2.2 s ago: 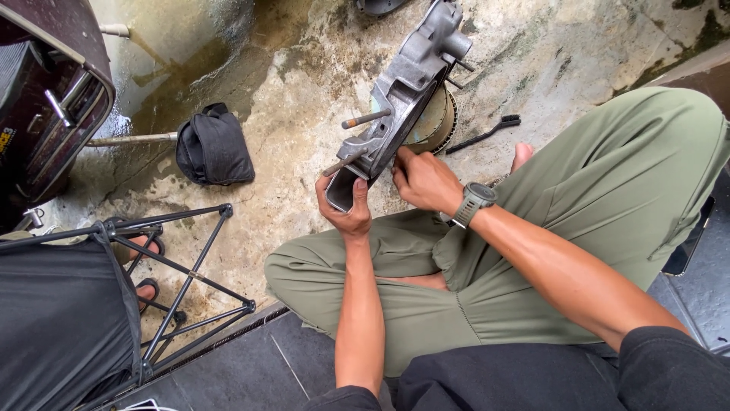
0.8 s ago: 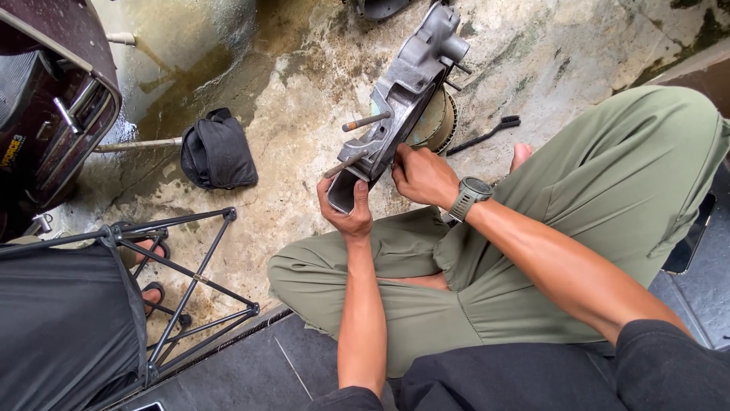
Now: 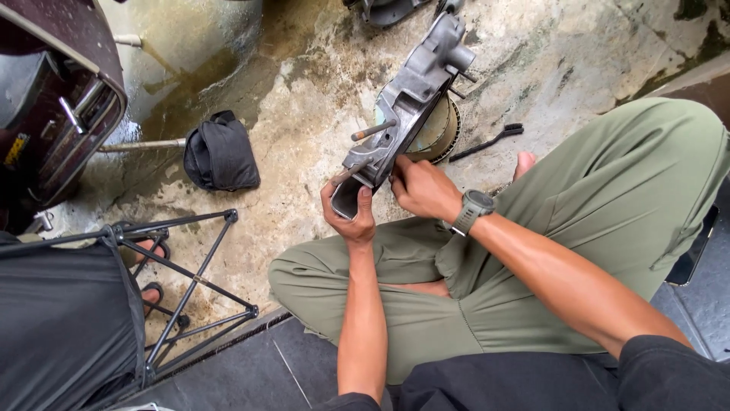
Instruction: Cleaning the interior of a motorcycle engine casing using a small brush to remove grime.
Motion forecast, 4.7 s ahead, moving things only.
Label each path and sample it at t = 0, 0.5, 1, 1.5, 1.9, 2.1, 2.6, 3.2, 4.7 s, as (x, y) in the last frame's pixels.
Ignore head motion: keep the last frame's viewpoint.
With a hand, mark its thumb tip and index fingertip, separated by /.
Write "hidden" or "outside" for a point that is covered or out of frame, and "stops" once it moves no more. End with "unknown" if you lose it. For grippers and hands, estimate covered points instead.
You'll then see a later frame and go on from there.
right hand: (397, 179)/(402, 177) (397, 178)/(400, 176) (399, 173)/(402, 170) (398, 170)/(398, 167) (399, 165)/(397, 163) (399, 167)/(397, 164) (402, 163)/(399, 159) (401, 165)/(400, 163) (401, 174)/(400, 171)

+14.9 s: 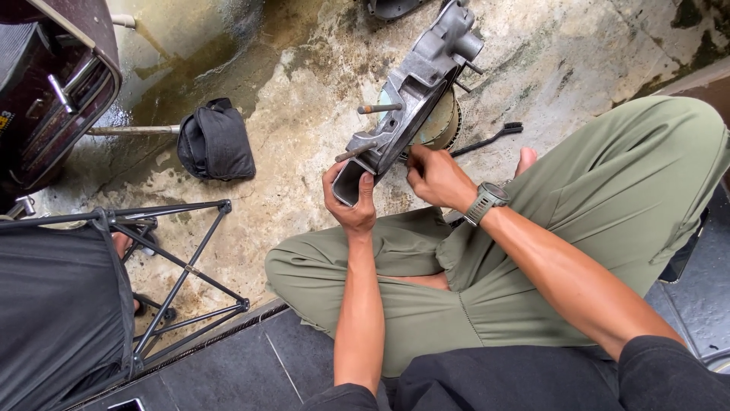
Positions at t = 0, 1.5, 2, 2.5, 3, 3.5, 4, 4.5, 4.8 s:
grey metal engine casing: (412, 94) (412, 96) (413, 95) (410, 102) (412, 105) stops
small black brush: (487, 140) (487, 140) (487, 140) (487, 140) (487, 140) (487, 140) (487, 140) (481, 143) (476, 124)
right hand: (414, 170)/(413, 169) (415, 168)/(414, 166) (413, 169)/(415, 168) (461, 146)/(469, 141) (464, 157)/(467, 148) (439, 125)/(442, 129) (469, 147)/(474, 151) (470, 148)/(480, 154) (489, 112)/(494, 117)

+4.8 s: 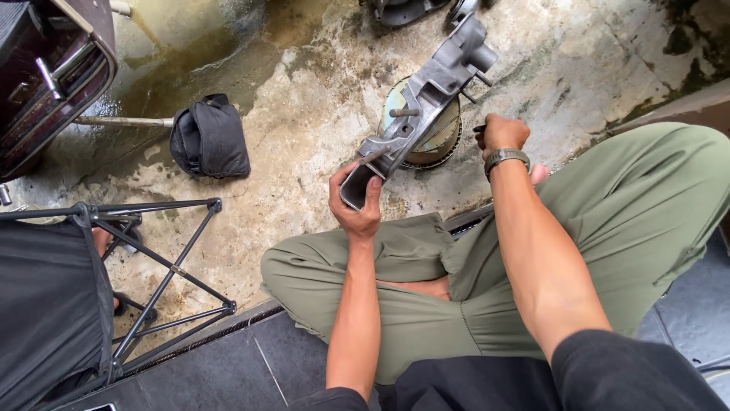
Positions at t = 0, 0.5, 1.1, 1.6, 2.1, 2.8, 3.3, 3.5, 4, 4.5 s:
small black brush: (484, 128) (539, 198) (460, 275) (472, 232) (503, 246) (530, 217) (529, 190) (535, 196) (530, 182) (520, 195)
right hand: (487, 121)/(491, 126) (517, 141)/(524, 129) (457, 147)/(454, 138) (447, 143)/(448, 137) (452, 144)/(448, 144) (446, 149)/(446, 143) (440, 145)/(443, 143) (439, 151)/(442, 145) (433, 145)/(438, 141) (431, 151)/(435, 148)

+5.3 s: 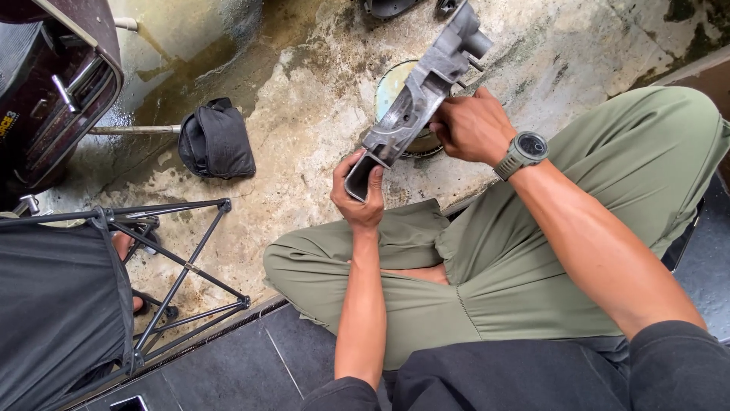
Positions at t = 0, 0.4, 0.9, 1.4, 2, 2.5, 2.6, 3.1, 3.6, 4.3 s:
grey metal engine casing: (420, 97) (415, 94) (406, 94) (407, 89) (409, 94) stops
small black brush: (427, 130) (425, 127) (420, 125) (418, 127) (414, 136) (415, 139) (402, 154) (403, 155) (404, 155) (420, 139)
right hand: (440, 125)/(449, 126) (435, 131)/(437, 128) (433, 133)/(434, 128) (430, 136)/(429, 131) (424, 141)/(424, 142) (427, 146)/(424, 147) (422, 149)/(418, 151) (424, 148)/(421, 150) (428, 151)/(424, 153) (430, 145)/(431, 147)

